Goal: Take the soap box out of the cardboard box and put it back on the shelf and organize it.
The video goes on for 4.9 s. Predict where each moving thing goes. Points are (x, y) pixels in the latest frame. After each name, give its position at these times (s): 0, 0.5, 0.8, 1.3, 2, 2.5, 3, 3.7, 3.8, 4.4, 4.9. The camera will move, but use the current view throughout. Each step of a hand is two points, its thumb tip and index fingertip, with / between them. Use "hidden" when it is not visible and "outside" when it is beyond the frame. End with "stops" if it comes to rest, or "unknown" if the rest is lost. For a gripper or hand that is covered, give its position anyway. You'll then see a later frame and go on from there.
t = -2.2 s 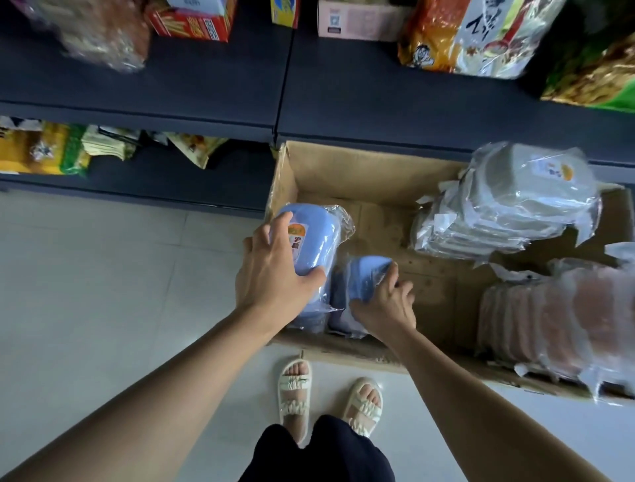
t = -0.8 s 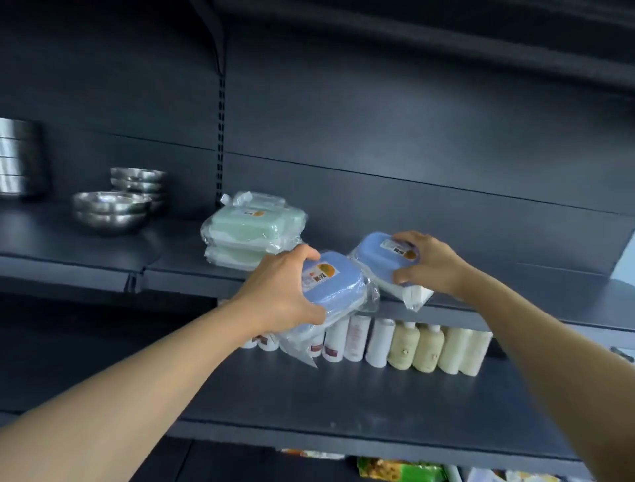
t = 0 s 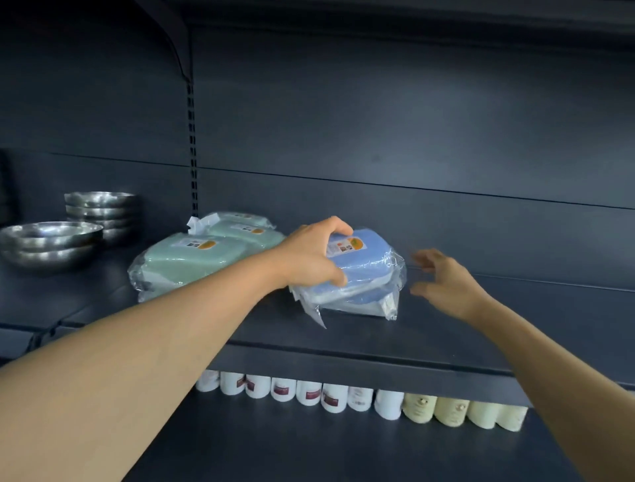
blue wrapped soap box: (352, 260) (361, 266) (366, 259) (355, 255) (349, 238) stops
blue wrapped soap box: (357, 301) (357, 301) (357, 301) (347, 288) (354, 264) stops
left hand: (344, 279)/(351, 231) (345, 266)/(380, 251) (336, 258)/(363, 232) (310, 254)/(327, 219) (302, 279)/(320, 246) (254, 425)/(268, 368) outside outside outside outside outside
right hand: (412, 286)/(411, 251) (391, 287)/(404, 231) (378, 279)/(389, 226) (360, 285)/(377, 237) (357, 280)/(370, 245) (305, 409)/(318, 349) outside outside outside outside outside

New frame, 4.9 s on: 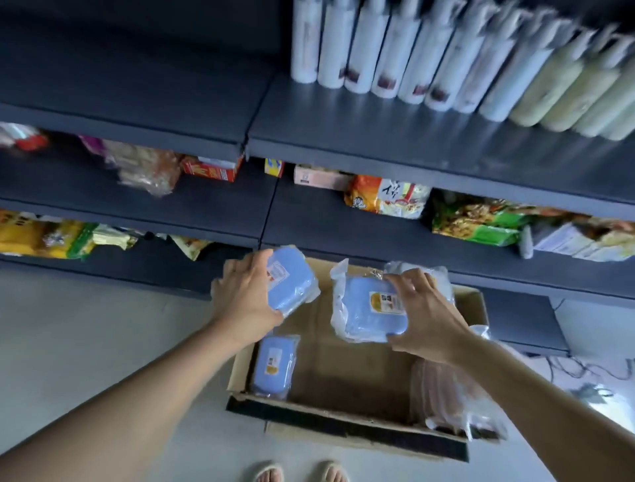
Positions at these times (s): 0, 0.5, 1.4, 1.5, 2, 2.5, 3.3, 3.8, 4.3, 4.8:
blue wrapped soap box: (285, 280) (396, 32) outside outside outside outside hidden hidden hidden hidden
blue wrapped soap box: (373, 308) (626, 69) outside outside outside outside stops
blue wrapped soap box: (274, 364) (274, 364) (274, 364) (274, 364) (274, 364) (274, 364) (274, 364) (274, 364) (283, 340) (258, 300)
left hand: (280, 310)/(269, 248) (356, 131)/outside outside outside outside outside (310, 254)/(306, 218) (286, 363)/(260, 323) (293, 355)/(261, 322) (264, 321)/(237, 282)
right hand: (383, 336)/(381, 272) (600, 154)/outside outside outside outside outside (379, 259)/(380, 222) (332, 352)/(330, 330) (333, 349)/(328, 334) (314, 354)/(293, 328)

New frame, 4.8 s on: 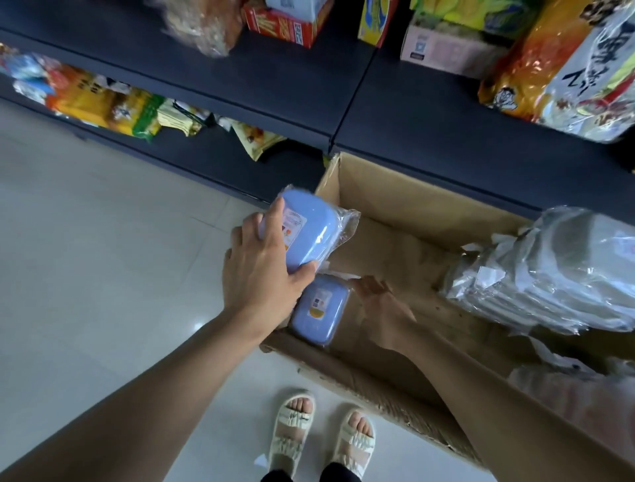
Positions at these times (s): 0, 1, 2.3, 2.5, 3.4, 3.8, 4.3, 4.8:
blue wrapped soap box: (303, 229) (285, 217) hidden hidden hidden hidden hidden hidden
blue wrapped soap box: (319, 308) (368, 302) hidden hidden hidden hidden hidden hidden
left hand: (308, 261)/(277, 195) (287, 248)/(262, 171) unknown
right hand: (369, 316)/(349, 274) (366, 327)/(387, 260) unknown

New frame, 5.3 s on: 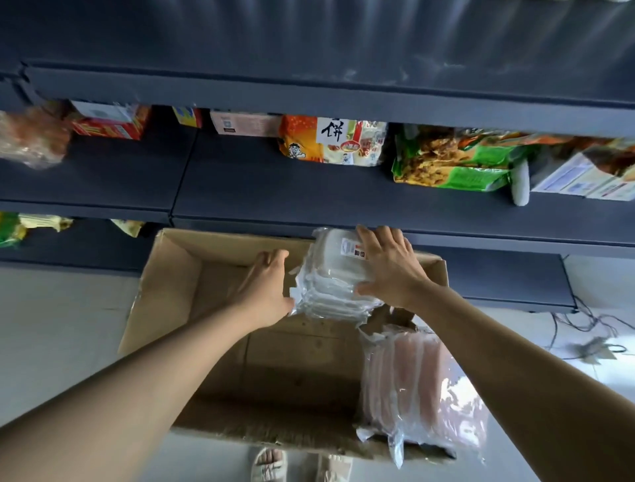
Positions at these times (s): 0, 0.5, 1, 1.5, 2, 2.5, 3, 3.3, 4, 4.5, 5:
grey wrapped soap box: (347, 255) (426, 232) (505, 184) hidden hidden hidden hidden hidden hidden hidden hidden
grey wrapped soap box: hidden (350, 277) (368, 230) hidden hidden hidden hidden hidden hidden hidden hidden
left hand: (294, 297)/(285, 249) (339, 295)/(349, 234) (368, 265)/(346, 175) unknown
right hand: (348, 284)/(359, 217) (414, 260)/(439, 209) (484, 231)/(522, 142) unknown

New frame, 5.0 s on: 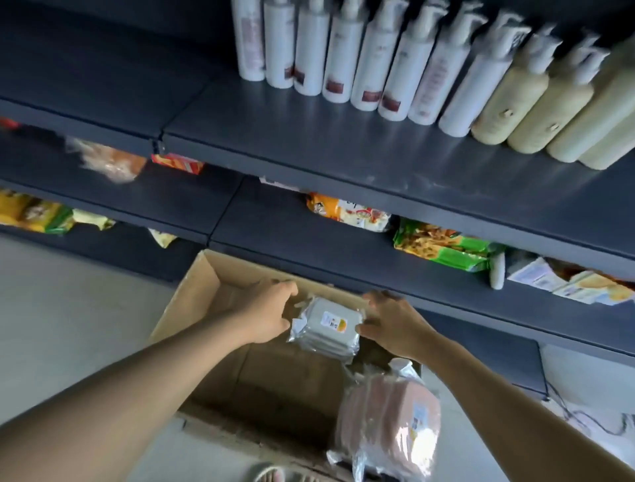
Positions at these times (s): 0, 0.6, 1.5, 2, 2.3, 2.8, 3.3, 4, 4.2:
grey wrapped soap box: (331, 323) (325, 322) (396, 304) (438, 251) outside hidden outside outside outside
grey wrapped soap box: hidden hidden (335, 328) (331, 280) (387, 174) hidden outside outside outside
left hand: (290, 316)/(298, 287) (291, 340)/(294, 309) (324, 344)/(327, 309) (320, 298)/(328, 236) (380, 211)/(382, 97) unknown
right hand: (354, 323)/(362, 293) (332, 342)/(337, 294) (396, 327)/(415, 290) (439, 277)/(468, 217) (618, 174)/outside unknown

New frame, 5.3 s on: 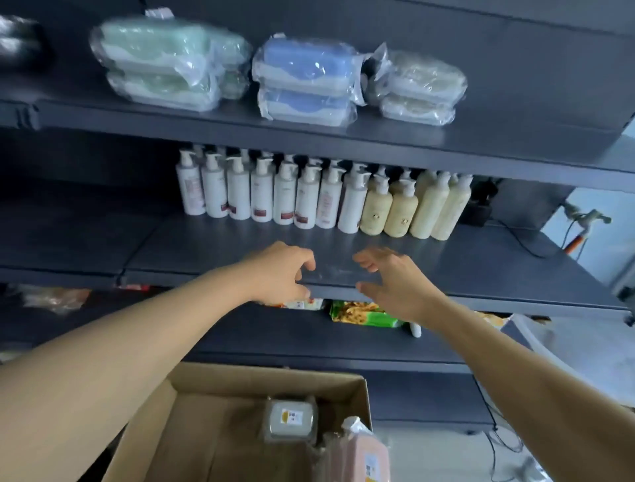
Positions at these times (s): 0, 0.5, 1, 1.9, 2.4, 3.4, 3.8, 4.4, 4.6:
grey wrapped soap box: (291, 418) (291, 418) (284, 422) (337, 385) (342, 383) (449, 192) (553, 111) (524, 69) (482, 61)
grey wrapped soap box: hidden hidden hidden (289, 422) (292, 426) (326, 250) (423, 129) (438, 113) (438, 117)
left hand: (310, 293)/(313, 269) (252, 400)/(253, 380) (256, 433)/(257, 411) (283, 438)/(285, 404) (292, 444)/(288, 403) (322, 273)/(329, 211) (416, 156)/(418, 95) (428, 130)/(428, 91) (408, 110)/(402, 63)
right hand: (358, 281)/(354, 253) (301, 398)/(301, 374) (302, 440)/(284, 395) (352, 403)/(341, 363) (352, 403)/(346, 363) (454, 227)/(471, 152) (557, 139)/(589, 74) (530, 89)/(538, 41) (497, 80)/(495, 34)

